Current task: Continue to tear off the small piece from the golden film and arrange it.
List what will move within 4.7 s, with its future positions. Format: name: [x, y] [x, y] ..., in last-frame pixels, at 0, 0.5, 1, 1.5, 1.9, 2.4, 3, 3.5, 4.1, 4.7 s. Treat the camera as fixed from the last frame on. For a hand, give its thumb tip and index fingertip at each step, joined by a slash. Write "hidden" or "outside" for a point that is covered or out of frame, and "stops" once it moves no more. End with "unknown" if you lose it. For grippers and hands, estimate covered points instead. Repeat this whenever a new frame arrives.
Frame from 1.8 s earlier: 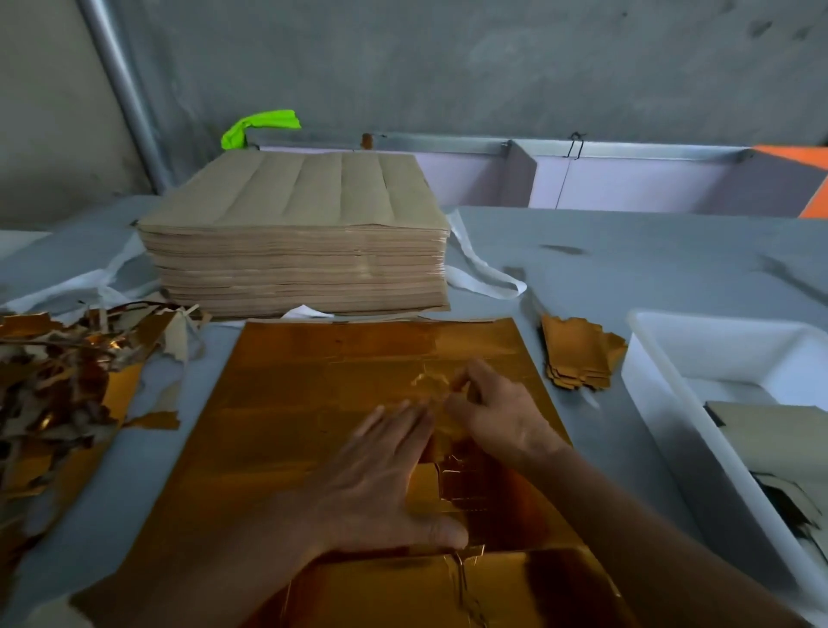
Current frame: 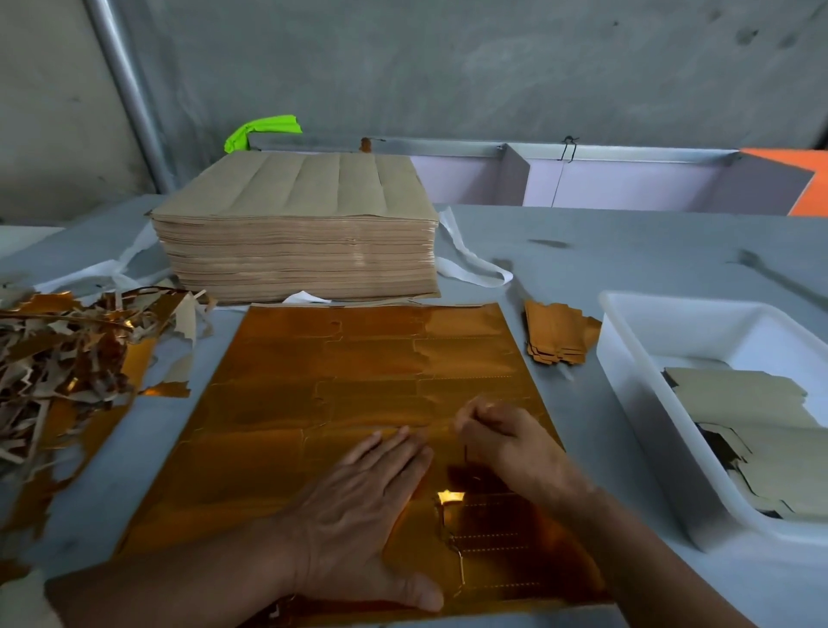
thin gold film scrap strip: [450, 434] [460, 543] [479, 427] [443, 368] [419, 343] [353, 335] hidden hidden hidden [199, 342]
left hand: [438, 593]/[438, 439] [437, 599]/[437, 438] [436, 589]/[442, 437] [426, 364]/[427, 379] [429, 368]/[433, 366] [359, 346]/[363, 349] [198, 339]/[197, 349] [208, 335]/[193, 291] [204, 335]/[190, 306] [289, 338]/[293, 322]
right hand: [449, 412]/[452, 441] [430, 527]/[445, 537] [459, 400]/[460, 417] [440, 357]/[419, 379] [414, 334]/[389, 359] [404, 327]/[386, 332] [375, 384]/[378, 355] [375, 384]/[379, 355] [376, 387]/[378, 359] [378, 388]/[379, 364]

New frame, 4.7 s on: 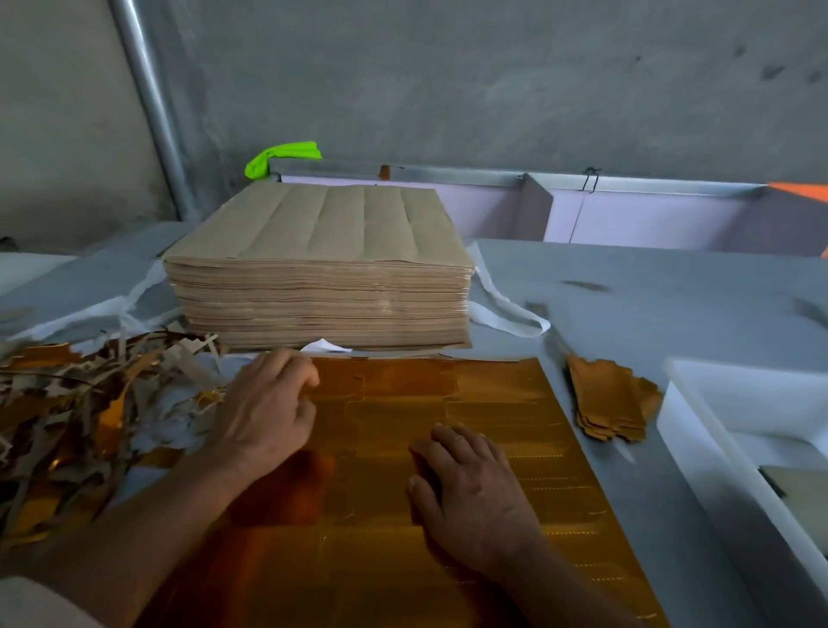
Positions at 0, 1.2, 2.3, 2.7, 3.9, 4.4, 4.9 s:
small gold film piece: hidden [397, 372] [397, 372] [396, 370] [400, 367] [406, 364] [431, 353]
left hand: [307, 402]/[314, 383] [404, 405]/[338, 349] [405, 408]/[339, 351] [405, 409]/[340, 351] [402, 402]/[350, 347] stops
right hand: [411, 472]/[410, 436] [432, 388]/[462, 384] [419, 366]/[441, 351] [433, 361]/[440, 346] [439, 359]/[441, 347] [451, 357]/[450, 345] [459, 364]/[461, 358]

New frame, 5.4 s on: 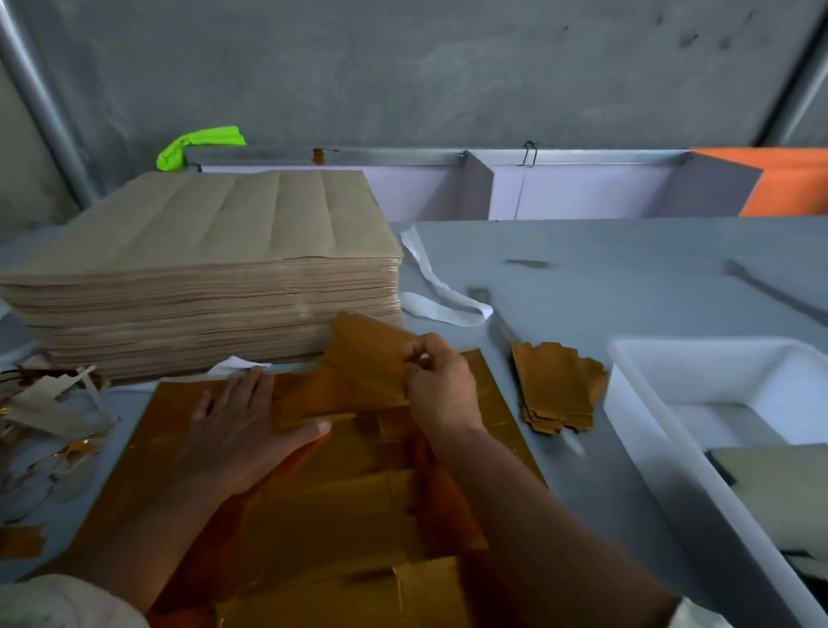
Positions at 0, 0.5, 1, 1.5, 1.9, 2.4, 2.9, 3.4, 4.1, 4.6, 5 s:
small gold film piece: [371, 355] [501, 349] [542, 370] [538, 365] [540, 380] stops
small gold film piece: hidden hidden hidden [331, 445] [331, 445] [331, 445] [328, 436] [334, 441] [344, 425] [348, 399] [373, 375]
left hand: [322, 421]/[268, 365] [322, 419]/[269, 364] [324, 421]/[268, 364] [300, 396]/[270, 362] [270, 380]/[270, 362] [263, 378]/[267, 368] [302, 412]/[275, 362] [319, 489]/[279, 393] stops
right hand: [416, 367]/[398, 356] [525, 379]/[513, 343] [540, 396]/[538, 390] [521, 381]/[537, 362] [321, 419]/[343, 378] [325, 429]/[336, 396] [351, 413]/[341, 388] [365, 401]/[352, 389] [380, 386]/[366, 377] [381, 393]/[385, 384] [402, 381]/[404, 391]

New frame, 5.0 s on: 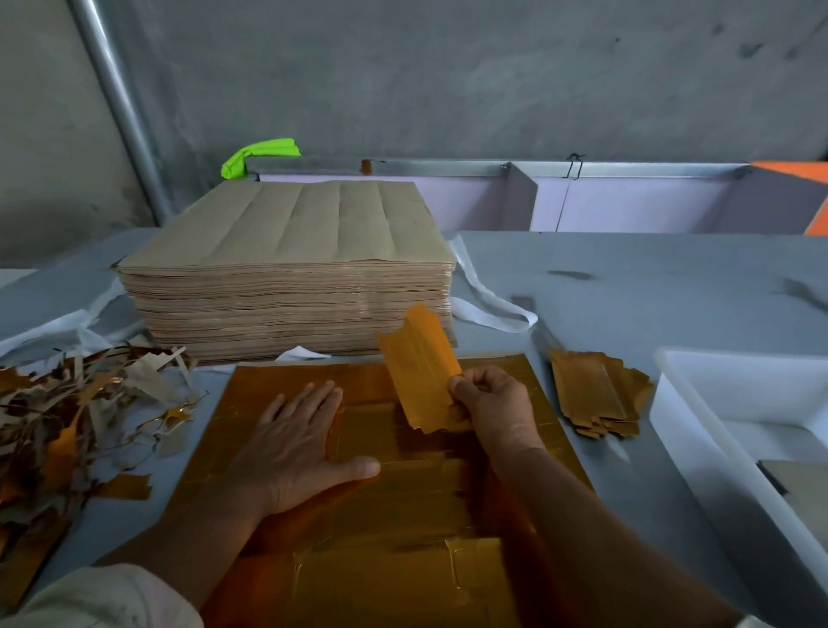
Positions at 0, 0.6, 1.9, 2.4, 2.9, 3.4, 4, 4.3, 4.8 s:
small gold film piece: [424, 370] [580, 361] [590, 390] stops
small gold film piece: hidden hidden [371, 483] [371, 483] [371, 483] [364, 503] [373, 502] stops
left hand: [376, 467]/[342, 383] [373, 465]/[340, 382] [346, 413]/[341, 380] [344, 411]/[342, 383] [358, 575]/[347, 427] [358, 581]/[335, 438] stops
right hand: [452, 377]/[454, 386] [613, 375]/[607, 368] [378, 480]/[392, 436] [377, 492]/[385, 451] [389, 477]/[393, 453] [399, 464]/[391, 446] [417, 454]/[391, 437] stops

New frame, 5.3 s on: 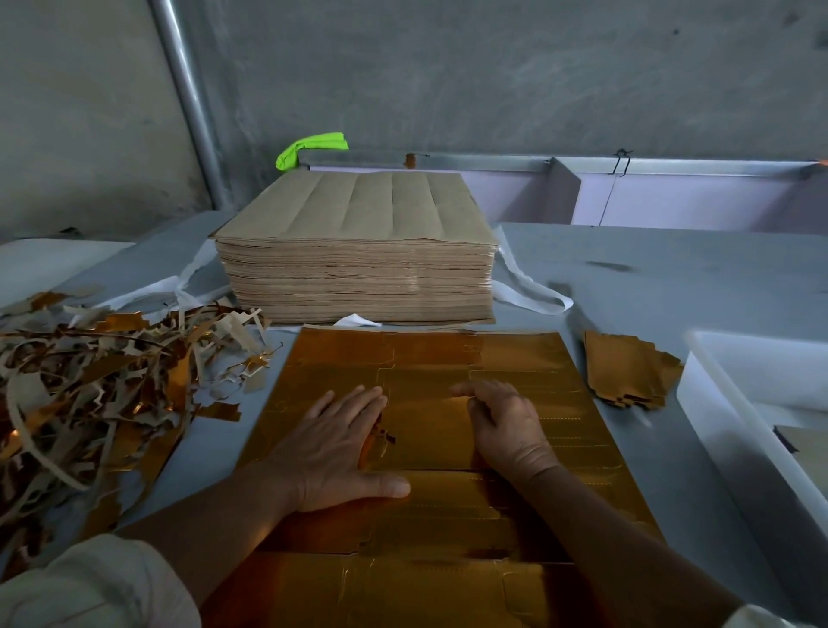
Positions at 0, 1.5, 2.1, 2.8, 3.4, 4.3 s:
small gold film piece: [431, 433] [486, 397] [618, 355] [621, 359] [627, 369] [627, 369]
left hand: [406, 490]/[387, 389] [406, 488]/[388, 392] [406, 488]/[392, 390] [411, 487]/[393, 388] [403, 466]/[387, 387] [361, 434]/[350, 395]
right hand: [474, 398]/[450, 386] [521, 368]/[510, 369] [646, 369]/[643, 344] [608, 374]/[606, 357] [420, 506]/[422, 455] [433, 486]/[423, 470]

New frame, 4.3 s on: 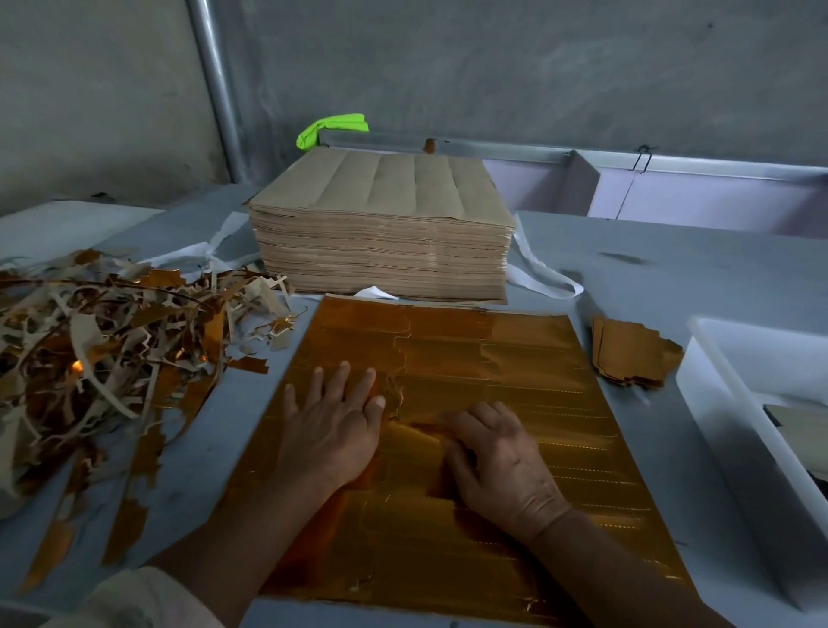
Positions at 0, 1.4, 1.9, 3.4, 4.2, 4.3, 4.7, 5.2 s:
small gold film piece: [420, 458] [434, 456] [437, 454] [445, 444] [483, 387] [487, 361] [574, 312] [614, 339]
left hand: [379, 391]/[369, 358] [380, 393]/[369, 358] [383, 376]/[384, 387] [386, 400]/[395, 410] [427, 414]/[412, 399] [430, 413]/[416, 391] [431, 412]/[424, 381] [433, 412]/[411, 412]
right hand: [445, 434]/[435, 423] [470, 423]/[445, 412] [468, 419]/[445, 414] [485, 413]/[464, 404] [506, 390]/[505, 383] [516, 371]/[519, 367] [614, 328]/[597, 307] [628, 342]/[630, 339]

